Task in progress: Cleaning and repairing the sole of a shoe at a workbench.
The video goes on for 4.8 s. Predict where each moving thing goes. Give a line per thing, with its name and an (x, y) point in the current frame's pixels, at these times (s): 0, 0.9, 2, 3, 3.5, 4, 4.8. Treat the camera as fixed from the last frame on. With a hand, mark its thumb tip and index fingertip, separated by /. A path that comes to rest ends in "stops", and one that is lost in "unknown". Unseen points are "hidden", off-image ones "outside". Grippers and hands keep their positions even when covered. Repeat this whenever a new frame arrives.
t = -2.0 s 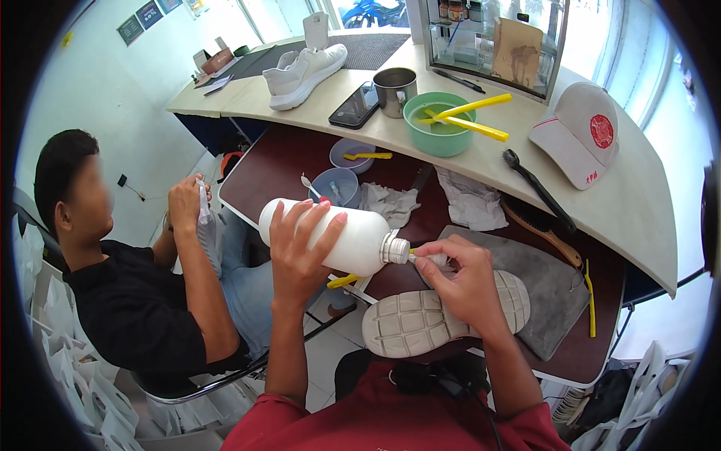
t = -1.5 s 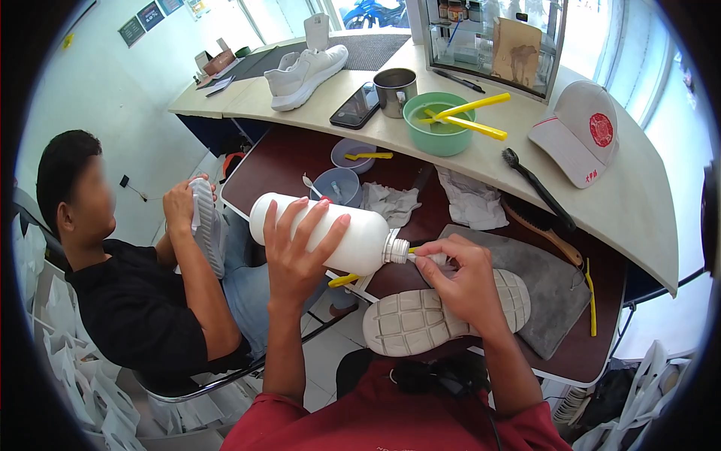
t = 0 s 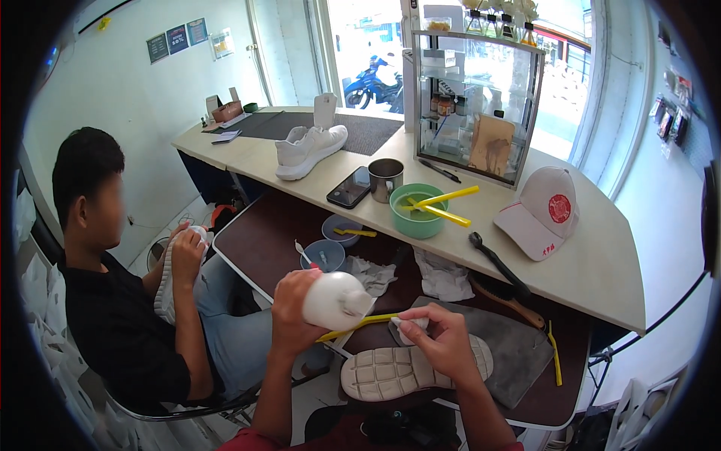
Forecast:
white plastic bottle: (336, 300) (308, 288) stops
sneaker with beige grid sole: (413, 369) (423, 365) (408, 401) (417, 413) (418, 416) (409, 413) (422, 414)
small white tissue wad: (410, 328) (511, 354) (472, 372) (458, 388) (454, 392) (460, 385) (455, 382)
left hand: (336, 314)/(325, 282) (384, 399)/(377, 333) (393, 362)/(417, 343) (400, 382)/(423, 376) (402, 385)/(425, 377) (388, 377)/(414, 375) (413, 373)/(433, 368)
right hand: (402, 326)/(400, 317) (517, 341)/(514, 338) (480, 366)/(476, 361) (454, 394)/(462, 387) (448, 402)/(455, 395) (453, 390)/(465, 381) (445, 398)/(448, 393)

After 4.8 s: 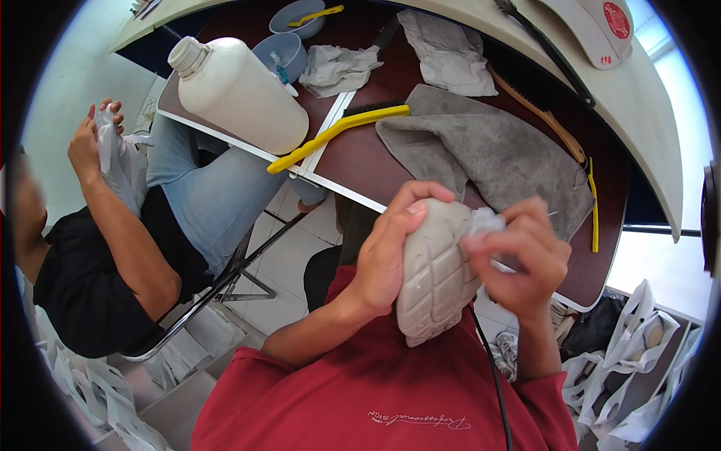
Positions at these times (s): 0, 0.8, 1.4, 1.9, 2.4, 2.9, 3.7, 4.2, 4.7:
sneaker with beige grid sole: (436, 271) (441, 268) (430, 275) (415, 274) (417, 269) (420, 268) (429, 276) (434, 276) (440, 279)
small white tissue wad: (486, 224) (478, 224) (486, 213) (564, 198) (541, 212) (491, 248) (495, 251) (494, 253) (501, 266)
left hand: (419, 204)/(450, 195) (425, 202)/(456, 195) (397, 204)/(427, 198) (380, 204)/(417, 201) (383, 199)/(421, 202) (383, 198)/(418, 197) (395, 210)/(425, 207) (397, 210)/(427, 209) (400, 230)/(438, 223)
right hand: (470, 249)/(477, 244) (469, 242)/(478, 235) (481, 243)/(485, 238) (571, 196)/(568, 181) (548, 211)/(548, 203) (479, 252)/(493, 244) (488, 254)/(496, 252) (487, 257)/(495, 254) (482, 261)/(496, 258)

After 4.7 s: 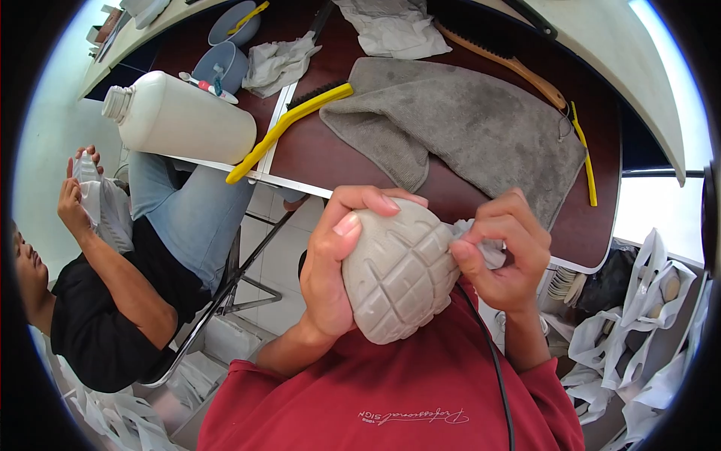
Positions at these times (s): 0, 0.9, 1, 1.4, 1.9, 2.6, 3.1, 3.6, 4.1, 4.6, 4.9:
sneaker with beige grid sole: (400, 268) (400, 271) (403, 270) (398, 269) (398, 260) (404, 248) (409, 244) (409, 242) (393, 249) stops
small white tissue wad: (478, 241) (475, 250) (475, 236) (491, 231) (463, 220) (429, 224) (406, 246) (387, 265) (381, 238) (401, 215) (415, 212)
left hand: (343, 223)/(391, 206) (350, 228)/(387, 216) (351, 227)/(388, 215) (342, 225)/(380, 212) (350, 200)/(390, 183) (365, 172)/(398, 164) (376, 167)/(407, 159) (372, 169)/(403, 162) (353, 172)/(384, 162) (343, 170)/(374, 161) (344, 173)/(376, 162)
right hand: (455, 239)/(470, 233) (452, 244)/(468, 242) (456, 237)/(472, 235) (481, 226)/(494, 227) (438, 230)/(455, 229) (412, 234)/(439, 239) (399, 251)/(428, 259) (381, 277)/(403, 287) (376, 269)/(393, 263) (398, 238)/(419, 237) (407, 230)/(430, 225)

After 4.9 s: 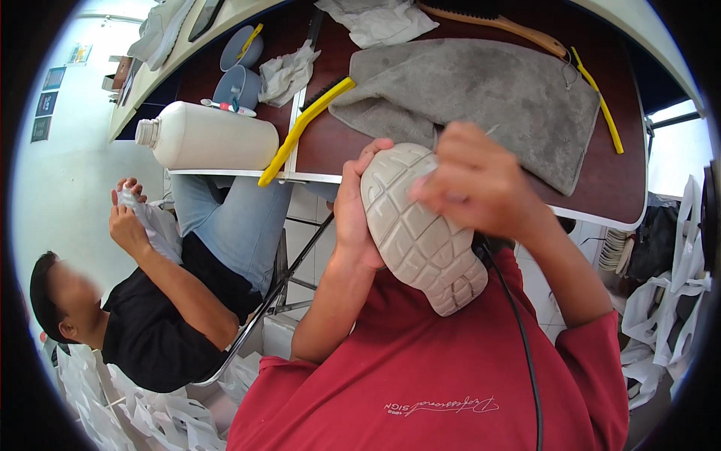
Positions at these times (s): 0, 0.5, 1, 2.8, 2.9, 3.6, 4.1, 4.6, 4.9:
sneaker with beige grid sole: (420, 228) (423, 225) (403, 233) (395, 225) (397, 222) (396, 226) (395, 229) (389, 227) (377, 229)
small white tissue wad: (426, 180) (423, 194) (501, 139) (459, 217) (468, 181) (459, 205) (525, 144) (580, 120) (584, 128)
left hand: (359, 157)/(389, 142) (361, 154)/(390, 139) (331, 174)/(359, 161) (339, 182)/(371, 167) (340, 181)/(370, 165) unknown
right hand: (423, 200)/(442, 191) (415, 210)/(437, 211) (485, 146)/(498, 143) (441, 194)/(445, 184) (448, 181)/(453, 170) (430, 207)/(445, 198) (518, 137)/(527, 130) (594, 110)/(581, 93) (598, 125)/(577, 99)

